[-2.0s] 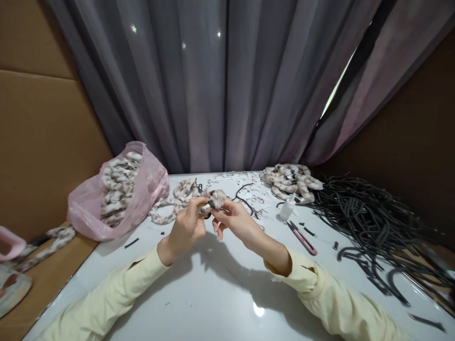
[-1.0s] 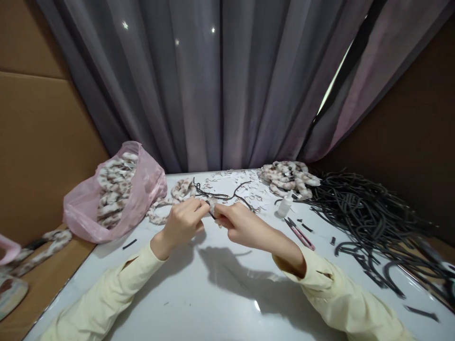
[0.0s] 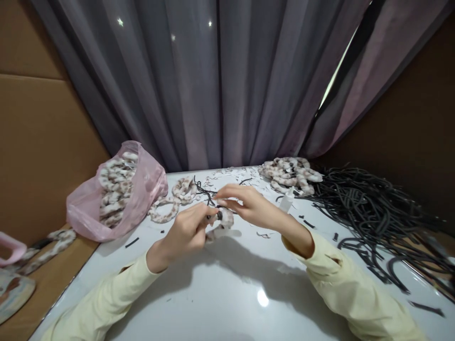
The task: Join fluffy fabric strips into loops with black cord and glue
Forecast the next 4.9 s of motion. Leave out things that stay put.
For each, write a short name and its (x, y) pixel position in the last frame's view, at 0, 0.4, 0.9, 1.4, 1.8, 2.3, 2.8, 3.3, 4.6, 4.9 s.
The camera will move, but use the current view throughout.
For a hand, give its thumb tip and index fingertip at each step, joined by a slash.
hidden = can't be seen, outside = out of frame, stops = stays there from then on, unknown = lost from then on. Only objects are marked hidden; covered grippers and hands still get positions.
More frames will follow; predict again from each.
fluffy white and brown fabric loop: (223, 224) (206, 226) (207, 210) (216, 215) (217, 233) (224, 214) (205, 222) (206, 228) (221, 237) (223, 231)
black cord piece: (218, 214) (207, 204) (208, 208) (215, 205) (218, 211) (220, 211) (212, 208) (212, 204) (221, 208) (222, 214)
left hand: (200, 218)/(217, 217) (205, 195)/(201, 198) (200, 205)/(202, 204) (200, 211)/(202, 215) (212, 214)/(210, 220) (207, 215)/(219, 212) (209, 206)/(202, 205) (210, 201)/(205, 198) (223, 205)/(217, 206) (220, 210)/(218, 212)
right hand: (223, 200)/(217, 205) (213, 212)/(201, 207) (209, 213)/(213, 223) (224, 203)/(218, 207) (225, 204)/(216, 211) (223, 201)/(213, 199) (218, 223)/(208, 205) (212, 213)/(215, 224) (234, 208)/(222, 209) (230, 208)/(221, 214)

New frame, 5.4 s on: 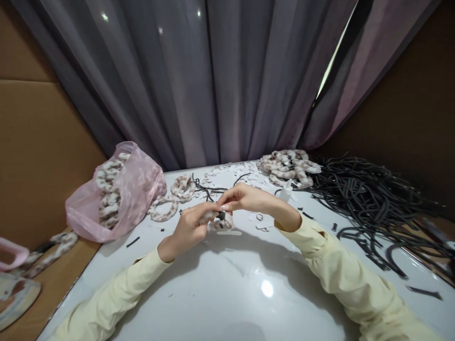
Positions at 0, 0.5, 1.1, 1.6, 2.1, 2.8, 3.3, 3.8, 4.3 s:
fluffy white and brown fabric loop: (221, 222) (208, 216) (208, 226) (206, 227) (204, 216) (206, 207) (213, 230) (218, 225) (206, 232)
black cord piece: (221, 215) (209, 199) (206, 200) (204, 198) (207, 197) (209, 200) (214, 211) (218, 207) (209, 197)
left hand: (206, 216)/(218, 211) (205, 200)/(204, 199) (205, 196)/(203, 203) (206, 196)/(201, 201) (205, 193)/(203, 198) (201, 202)/(205, 198) (205, 209)/(211, 208) (214, 211)/(216, 210) (209, 196)/(202, 198)
right hand: (220, 209)/(216, 209) (213, 203)/(210, 205) (214, 201)/(210, 205) (209, 202)/(209, 204) (208, 204)/(208, 216) (211, 211)/(215, 224) (226, 207)/(218, 214) (224, 203)/(214, 214) (214, 201)/(212, 209)

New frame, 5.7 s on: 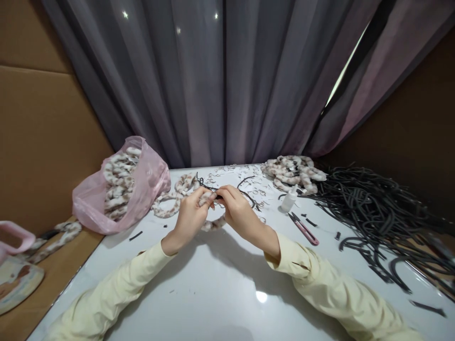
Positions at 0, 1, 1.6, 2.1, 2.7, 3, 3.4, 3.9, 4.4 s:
fluffy white and brown fabric loop: (213, 218) (211, 224) (213, 222) (222, 224) (217, 212) (224, 225) (221, 226) (217, 232) (215, 242)
black cord piece: (218, 197) (212, 193) (215, 196) (223, 205) (226, 204) (228, 219) (228, 221) (229, 221) (226, 233)
left hand: (216, 194)/(215, 199) (214, 188)/(208, 203) (215, 194)/(209, 206) (213, 208)/(217, 212) (219, 209)/(223, 207) (225, 222)/(222, 240) (224, 226)/(219, 243) (224, 223)/(225, 238) (229, 228)/(231, 242)
right hand: (227, 200)/(214, 201) (216, 205)/(212, 201) (222, 197)/(217, 203) (220, 201)/(224, 196) (234, 210)/(221, 191) (238, 225)/(225, 216) (236, 224)/(229, 218) (234, 224)/(232, 215) (231, 234)/(230, 212)

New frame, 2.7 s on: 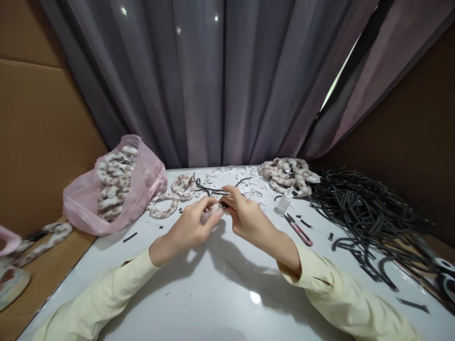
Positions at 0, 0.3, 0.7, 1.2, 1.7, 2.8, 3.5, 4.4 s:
fluffy white and brown fabric loop: (215, 213) (222, 226) (219, 227) (215, 233) (213, 243) (218, 230) (220, 244) (217, 251)
black cord piece: (224, 205) (226, 220) (226, 222) (227, 222) (224, 234) (219, 228) (221, 232) (223, 228)
left hand: (217, 210)/(221, 208) (224, 223)/(220, 241) (222, 227)/(217, 244) (222, 224)/(223, 239) (227, 229)/(229, 243) (224, 231)/(224, 219) (218, 229)/(225, 218) (222, 229)/(220, 249)
right hand: (232, 211)/(220, 192) (236, 226)/(223, 217) (234, 225)/(228, 219) (232, 225)/(230, 216) (228, 235)/(228, 213) (226, 232)/(215, 226) (226, 232)/(219, 232) (228, 229)/(222, 230)

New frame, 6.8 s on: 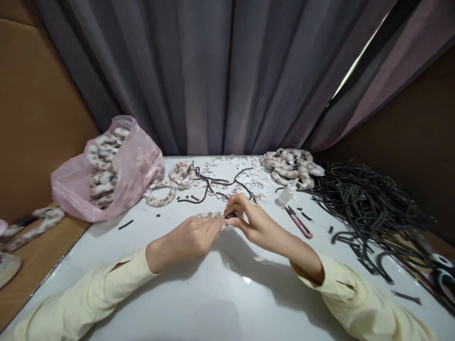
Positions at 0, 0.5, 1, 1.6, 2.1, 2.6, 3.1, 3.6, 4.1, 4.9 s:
fluffy white and brown fabric loop: (219, 220) (220, 221) (222, 221) (215, 240) (215, 238) (217, 235) (221, 223) (215, 230) (214, 240) (215, 255)
black cord piece: (230, 216) (230, 216) (230, 217) (231, 214) (225, 213) (228, 214) (230, 214) (228, 219) (227, 219) (225, 232)
left hand: (218, 230)/(221, 233) (227, 221)/(225, 234) (227, 216)/(216, 241) (224, 214)/(205, 230) (222, 211)/(200, 227) (226, 213)/(209, 231) (225, 220)/(223, 233) (226, 219)/(226, 222) (231, 222)/(230, 235) (233, 238)/(231, 250)
right hand: (229, 218)/(226, 213) (233, 214)/(227, 214) (231, 215)/(228, 213) (229, 214)/(230, 213) (232, 219)/(225, 217) (240, 214)/(234, 221) (232, 215)/(224, 206) (234, 221)/(222, 221) (232, 223)/(223, 213) (232, 243)/(222, 227)

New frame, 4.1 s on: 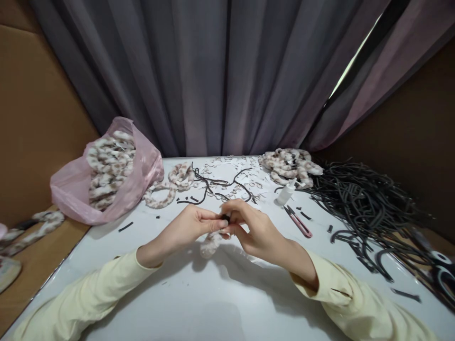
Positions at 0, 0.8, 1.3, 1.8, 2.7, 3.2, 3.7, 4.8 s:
fluffy white and brown fabric loop: (213, 241) (214, 255) (216, 234) (218, 239) (218, 235) stops
black cord piece: (225, 220) (224, 232) (220, 222) (223, 227) (223, 224) stops
small translucent glue bottle: (285, 195) (285, 195) (285, 195) (285, 195) (261, 219) (253, 223) stops
left hand: (230, 223)/(229, 236) (231, 238)/(230, 251) (228, 220)/(229, 231) (228, 225)/(230, 236) (227, 221)/(229, 231) (227, 221)/(226, 232) stops
right hand: (231, 223)/(221, 214) (231, 243)/(220, 227) (242, 212)/(237, 207) unknown

